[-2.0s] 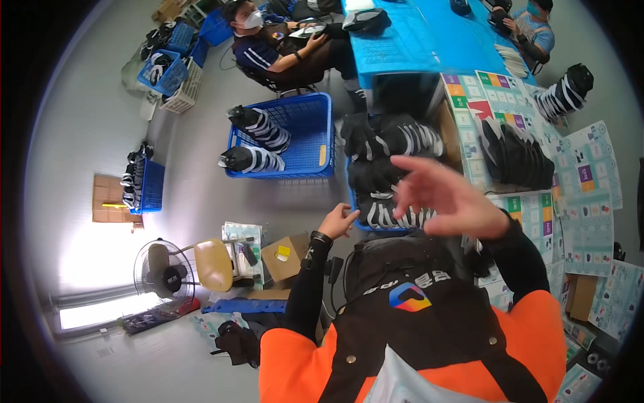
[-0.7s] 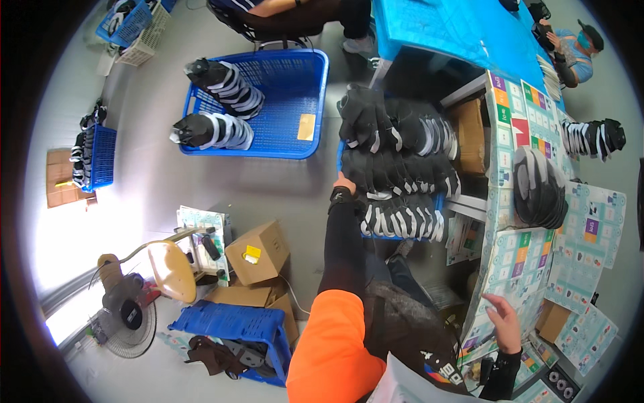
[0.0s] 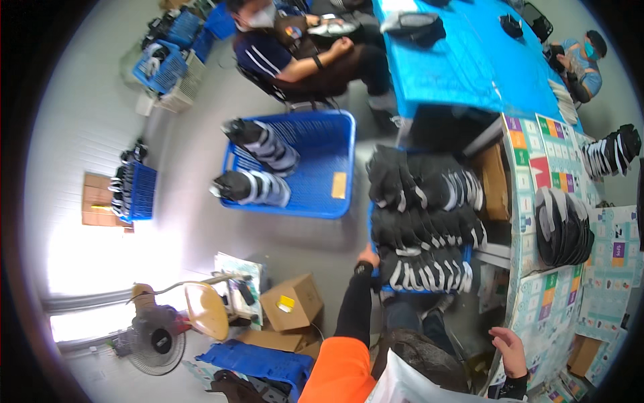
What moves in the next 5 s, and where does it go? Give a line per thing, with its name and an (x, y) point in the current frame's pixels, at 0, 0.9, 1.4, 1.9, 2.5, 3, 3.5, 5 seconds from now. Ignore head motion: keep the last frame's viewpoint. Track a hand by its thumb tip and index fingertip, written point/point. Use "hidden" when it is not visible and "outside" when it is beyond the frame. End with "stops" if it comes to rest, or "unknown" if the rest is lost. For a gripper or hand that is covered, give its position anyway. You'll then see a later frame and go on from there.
blue crate full of shoe uppers: (423, 226) (449, 234) stops
black and grey shoe upper: (546, 224) (546, 224) (546, 224) (546, 224) (546, 224) (547, 217) (547, 214) (560, 272)
right hand: (497, 340)/(496, 331) (562, 292)/(557, 284) (571, 288)/(566, 280) (551, 317)/(550, 305) (537, 277)/(535, 274) (546, 241)/(550, 234) (561, 222)/(562, 217) unknown

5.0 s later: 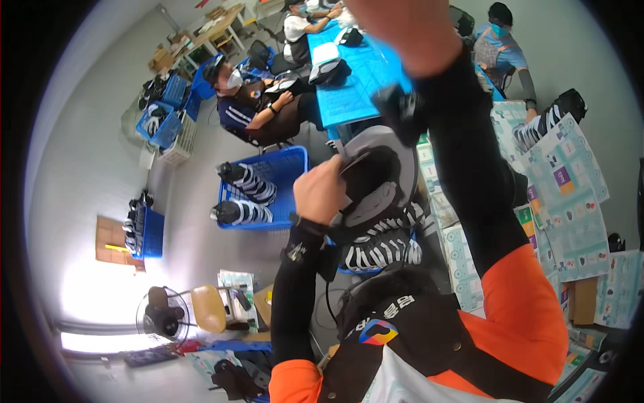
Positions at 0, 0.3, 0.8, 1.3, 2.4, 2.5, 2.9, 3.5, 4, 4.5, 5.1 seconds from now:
black and grey shoe upper: (376, 179) (372, 204) (350, 241) (341, 275) (351, 277) (352, 274) (362, 215) (400, 232) (374, 258) (398, 271) (407, 274)
left hand: (339, 179)/(338, 165) (337, 200)/(337, 196) (332, 228)/(333, 227) (342, 251)/(339, 245) (335, 276)/(333, 267) (333, 276)/(330, 268) (359, 234)/(352, 237) (402, 245)/(403, 216) (377, 249)/(385, 231) (404, 264)/(408, 247) (401, 255)/(405, 248)
right hand: outside (335, 91)/(292, 73) (286, 179)/(266, 117) (329, 269)/(300, 253) (399, 239)/(398, 220) (406, 211)/(397, 213) (408, 215)/(406, 217) (427, 230)/(425, 215) (398, 260)/(402, 254) (428, 262)/(430, 262) (425, 255)/(426, 255)

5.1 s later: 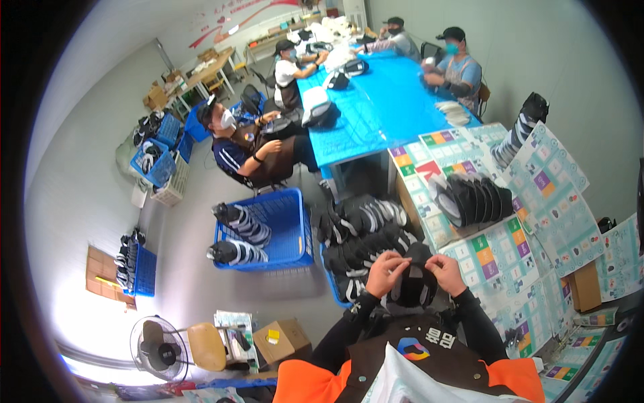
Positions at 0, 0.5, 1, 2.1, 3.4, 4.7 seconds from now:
black and grey shoe upper: (415, 276) (408, 266) (418, 271) (421, 270) (478, 272) (489, 273)
left hand: (406, 265)/(408, 259) (384, 244)/(384, 229) (406, 265)/(410, 256) (424, 240)/(427, 244) (482, 255)/(483, 252) (494, 255)/(485, 256)
right hand: (428, 265)/(428, 265) (425, 257)/(426, 257) (427, 263)/(425, 264) (437, 261)/(438, 243) (489, 301)/(488, 301) (487, 292)/(487, 288)

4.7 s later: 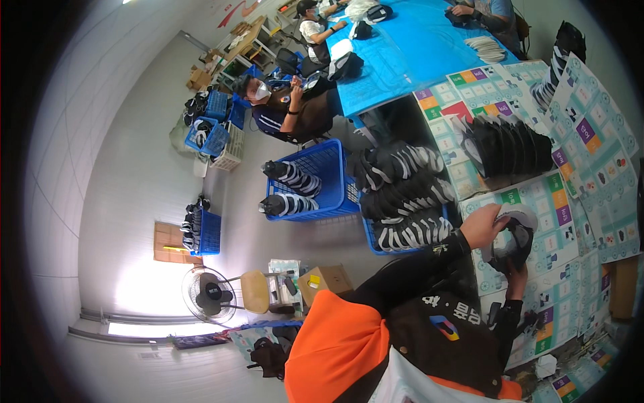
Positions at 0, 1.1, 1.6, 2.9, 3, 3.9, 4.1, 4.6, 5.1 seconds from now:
black and grey shoe upper: (509, 239) (384, 241) (425, 248) (541, 267) (540, 266) (535, 265) stops
spray gun with orange hose: (529, 320) (529, 320) (529, 320) (536, 325) (534, 320) (528, 286) (529, 285) (527, 283) (523, 290)
left hand: (506, 219)/(496, 218) (371, 231)/(370, 228) (415, 233)/(416, 225) (539, 268)/(537, 260) (537, 267)/(536, 259) (531, 265)/(533, 256) (530, 263)/(531, 254) stops
right hand: (510, 260)/(513, 255) (461, 252)/(454, 280) (367, 292)/(372, 298) (523, 325)/(530, 326) (522, 322)/(525, 319) (521, 296)/(519, 295) (522, 295)/(520, 293) (519, 294)/(520, 292) (517, 300)/(515, 303)

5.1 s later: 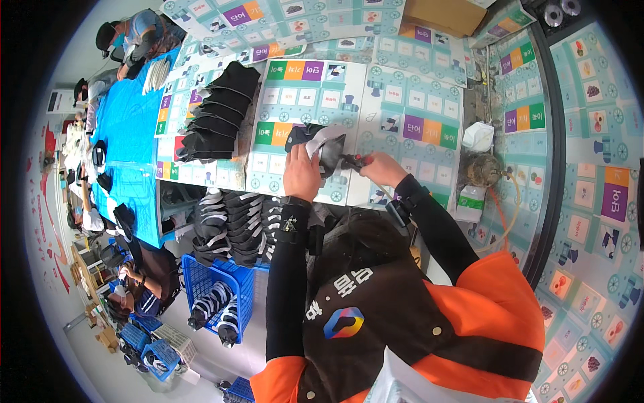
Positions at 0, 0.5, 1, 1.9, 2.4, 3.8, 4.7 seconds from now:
black and grey shoe upper: (318, 149) (323, 139) (324, 139) (267, 195) (122, 113) stops
spray gun with orange hose: (352, 162) (355, 152) (359, 146) (412, 144) (393, 148) stops
black and grey shoe upper: hidden hidden hidden hidden hidden (57, 302) (193, 150)
left hand: (315, 154)/(307, 146) (324, 132)/(314, 130) (325, 133)/(315, 130) (237, 214)/(244, 209) (71, 309)/(80, 255) outside (214, 163)/(211, 156)
right hand: (363, 171)/(369, 171) (365, 158)/(365, 158) (370, 156)/(370, 156) (410, 157)/(416, 139) (355, 139)/(353, 127) (360, 144)/(362, 134) (380, 194)/(383, 184)

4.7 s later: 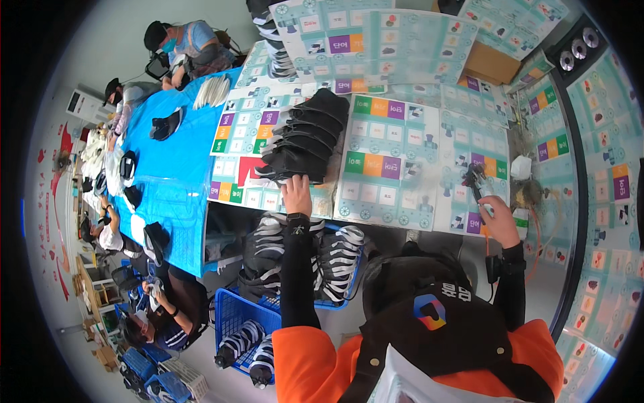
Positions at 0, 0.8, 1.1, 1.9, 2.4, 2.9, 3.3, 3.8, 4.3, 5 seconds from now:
spray gun with orange hose: (474, 181) (474, 181) (474, 181) (474, 181) (474, 181) (474, 181) (474, 181) (472, 174) (458, 181) (457, 177)
black and grey shoe upper: (293, 167) (336, 195) (371, 183) (404, 216) (413, 218) (420, 183) (432, 175) (456, 162) stops
black and grey shoe upper: (290, 179) (303, 205) stops
left hand: (303, 186)/(301, 178) (328, 213)/(322, 203) (362, 196)/(356, 187) (382, 212)/(381, 205) (391, 196)/(394, 200) (377, 179)/(362, 157) (415, 160)/(402, 161) (437, 157)/(426, 157) (441, 155)/(430, 156) (445, 156)/(427, 161)
right hand: (482, 210)/(483, 202) (385, 220)/(383, 202) (394, 193)/(398, 186) (411, 211)/(414, 206) (419, 201)/(418, 198) (450, 167)/(450, 157) (446, 183)/(449, 176) (467, 188)/(474, 177) (452, 192)/(451, 191) (453, 186)/(449, 185)

